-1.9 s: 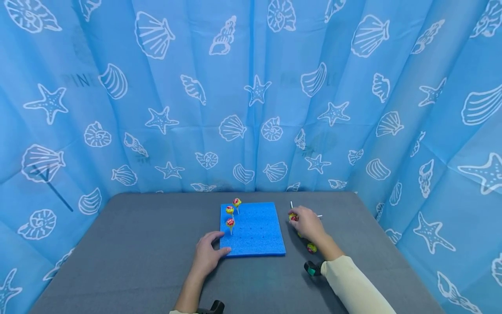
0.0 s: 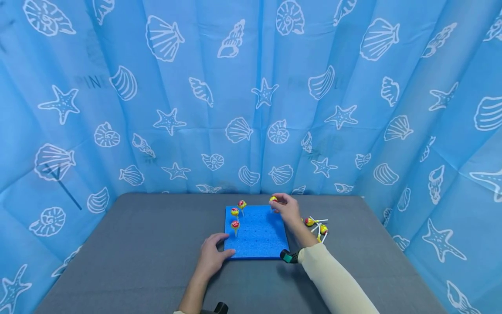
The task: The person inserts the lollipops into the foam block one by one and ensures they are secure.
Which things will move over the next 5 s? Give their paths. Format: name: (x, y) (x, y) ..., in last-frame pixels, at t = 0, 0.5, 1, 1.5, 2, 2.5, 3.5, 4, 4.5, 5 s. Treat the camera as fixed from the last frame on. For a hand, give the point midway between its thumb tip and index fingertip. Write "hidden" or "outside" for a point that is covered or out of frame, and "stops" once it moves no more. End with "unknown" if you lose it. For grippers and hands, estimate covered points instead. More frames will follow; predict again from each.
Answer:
right hand: (276, 199) (273, 201) (272, 202) (272, 202) (274, 205) (275, 206) (293, 216) (300, 217) (303, 222) (304, 222)

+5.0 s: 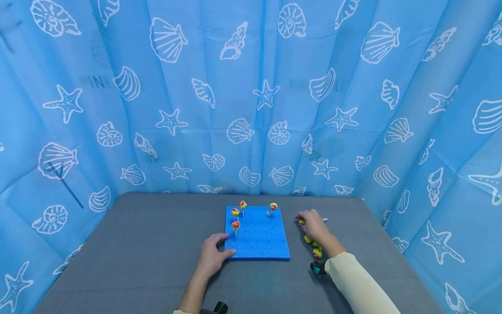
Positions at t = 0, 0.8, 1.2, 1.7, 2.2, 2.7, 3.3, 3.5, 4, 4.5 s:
yellow and red wrapped lollipop: (301, 222) (294, 212) (292, 200) (288, 188) (282, 183) (275, 182) (264, 191) (262, 194) (259, 199) (258, 201)
right hand: (304, 223) (294, 212) (291, 202) (288, 189) (282, 184) (276, 182) (266, 190) (264, 193) (261, 197) (260, 199)

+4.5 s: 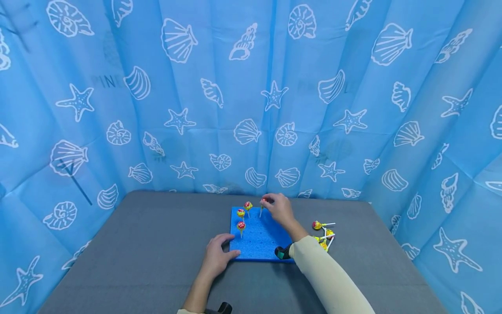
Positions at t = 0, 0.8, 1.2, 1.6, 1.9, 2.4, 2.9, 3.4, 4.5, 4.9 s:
right hand: (266, 201) (266, 202) (271, 200) (278, 200) (284, 203) (294, 210) (304, 216) (310, 219) (315, 225) (315, 225)

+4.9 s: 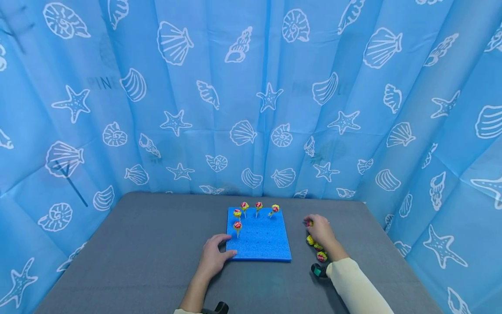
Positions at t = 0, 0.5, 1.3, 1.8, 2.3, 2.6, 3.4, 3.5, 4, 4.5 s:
yellow and red wrapped lollipop: (309, 223) (305, 222) (298, 215) (290, 213) (282, 213) (277, 212) (264, 212) (263, 211) stops
right hand: (310, 225) (306, 221) (297, 214) (290, 212) (281, 212) (276, 212) (262, 211) stops

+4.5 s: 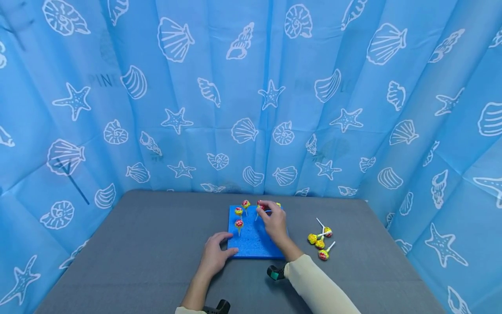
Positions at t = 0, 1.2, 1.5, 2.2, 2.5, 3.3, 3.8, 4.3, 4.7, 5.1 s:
right hand: (262, 206) (261, 209) (264, 212) (275, 223) (283, 228) (305, 229) (310, 231) (313, 232) (311, 234) (309, 237)

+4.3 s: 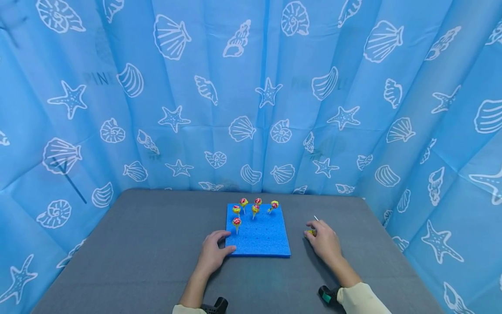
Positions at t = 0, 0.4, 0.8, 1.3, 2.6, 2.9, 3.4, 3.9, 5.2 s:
yellow and red wrapped lollipop: (312, 232) (309, 232) (307, 234) (303, 229) (285, 216) (280, 214) (274, 214) stops
right hand: (311, 230) (309, 232) (307, 235) (303, 229) (285, 212) (282, 210) (279, 208) (278, 209) (274, 210)

